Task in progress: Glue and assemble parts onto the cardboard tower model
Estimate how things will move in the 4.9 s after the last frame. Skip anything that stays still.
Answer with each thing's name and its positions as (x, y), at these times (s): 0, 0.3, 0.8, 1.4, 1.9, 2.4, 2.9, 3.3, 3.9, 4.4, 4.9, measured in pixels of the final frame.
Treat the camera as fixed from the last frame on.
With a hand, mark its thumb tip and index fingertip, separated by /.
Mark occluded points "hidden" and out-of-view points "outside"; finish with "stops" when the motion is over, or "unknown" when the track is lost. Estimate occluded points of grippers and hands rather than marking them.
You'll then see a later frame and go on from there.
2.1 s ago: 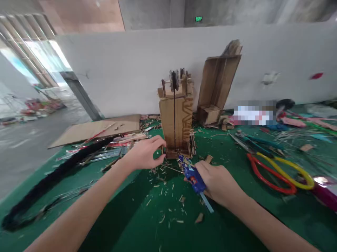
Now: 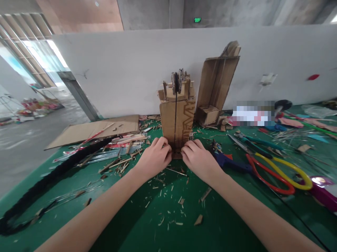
left hand: (170, 152)/(169, 153) (170, 152)/(169, 153) (170, 151)/(170, 152) (171, 152)/(169, 154) (171, 152)/(169, 155) (171, 155)/(169, 154) (173, 154)/(169, 154) (174, 154)/(169, 154) (174, 154)/(169, 154) (170, 149)/(171, 148) (165, 145)/(168, 145)

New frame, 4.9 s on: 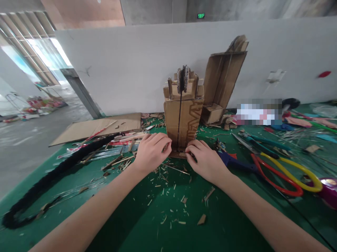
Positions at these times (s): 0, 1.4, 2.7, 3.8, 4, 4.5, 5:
left hand: (168, 143)/(171, 143) (173, 150)/(172, 150) (172, 151)/(173, 150) (172, 154)/(171, 145) (172, 154)/(167, 146) (171, 155)/(168, 144) (172, 156)/(170, 142)
right hand: (189, 153)/(187, 155) (186, 150)/(180, 151) (185, 153)/(184, 155) stops

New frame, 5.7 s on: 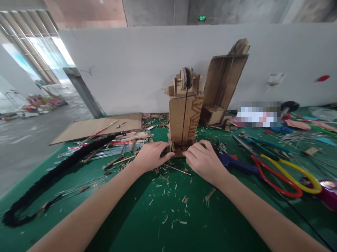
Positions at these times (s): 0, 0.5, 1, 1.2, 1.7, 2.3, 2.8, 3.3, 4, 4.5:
left hand: (172, 153)/(168, 148) (165, 141)/(165, 144) (163, 139)/(157, 150) (163, 138)/(157, 147) (161, 138)/(153, 148) (152, 139)/(163, 125) (177, 154)/(176, 147) (177, 151)/(176, 151) (181, 154)/(174, 150) (179, 154)/(175, 150)
right hand: (190, 155)/(188, 158) (188, 155)/(187, 157) (185, 166)/(185, 168) (192, 152)/(190, 149) (192, 150)/(190, 149) (196, 158)/(197, 160) (194, 153)/(197, 158) (195, 171)/(207, 176) (186, 153)/(185, 150) (186, 152)/(187, 152)

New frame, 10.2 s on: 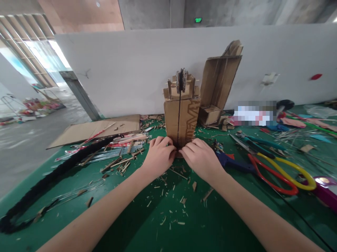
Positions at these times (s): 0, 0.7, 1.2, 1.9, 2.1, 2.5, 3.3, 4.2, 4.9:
left hand: (174, 152)/(174, 152) (175, 151)/(175, 151) (175, 151)/(174, 153) (174, 152)/(176, 154) (177, 153)/(175, 151) (176, 152)/(176, 153) (169, 145)/(168, 148) (153, 128)/(153, 130) (146, 129)/(146, 128)
right hand: (184, 152)/(185, 155) (184, 151)/(181, 155) (183, 153)/(182, 153) (183, 153)/(182, 153) (183, 153)/(182, 153) (184, 153)/(182, 153) (190, 153)/(185, 156) (198, 153)/(198, 157) (191, 149)/(200, 159)

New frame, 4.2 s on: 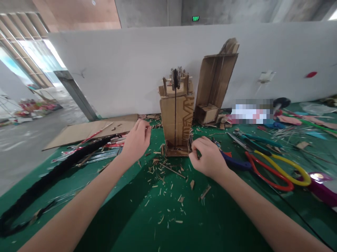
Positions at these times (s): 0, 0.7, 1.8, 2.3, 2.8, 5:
left hand: (150, 128)/(150, 129) (143, 129)/(144, 128) (164, 147)/(160, 154) (148, 128)/(143, 133) (125, 132)/(118, 136) unknown
right hand: (195, 152)/(195, 156) (189, 147)/(197, 158) (186, 151)/(186, 152) (186, 151)/(185, 151) (187, 151)/(186, 151) (184, 150)/(184, 150)

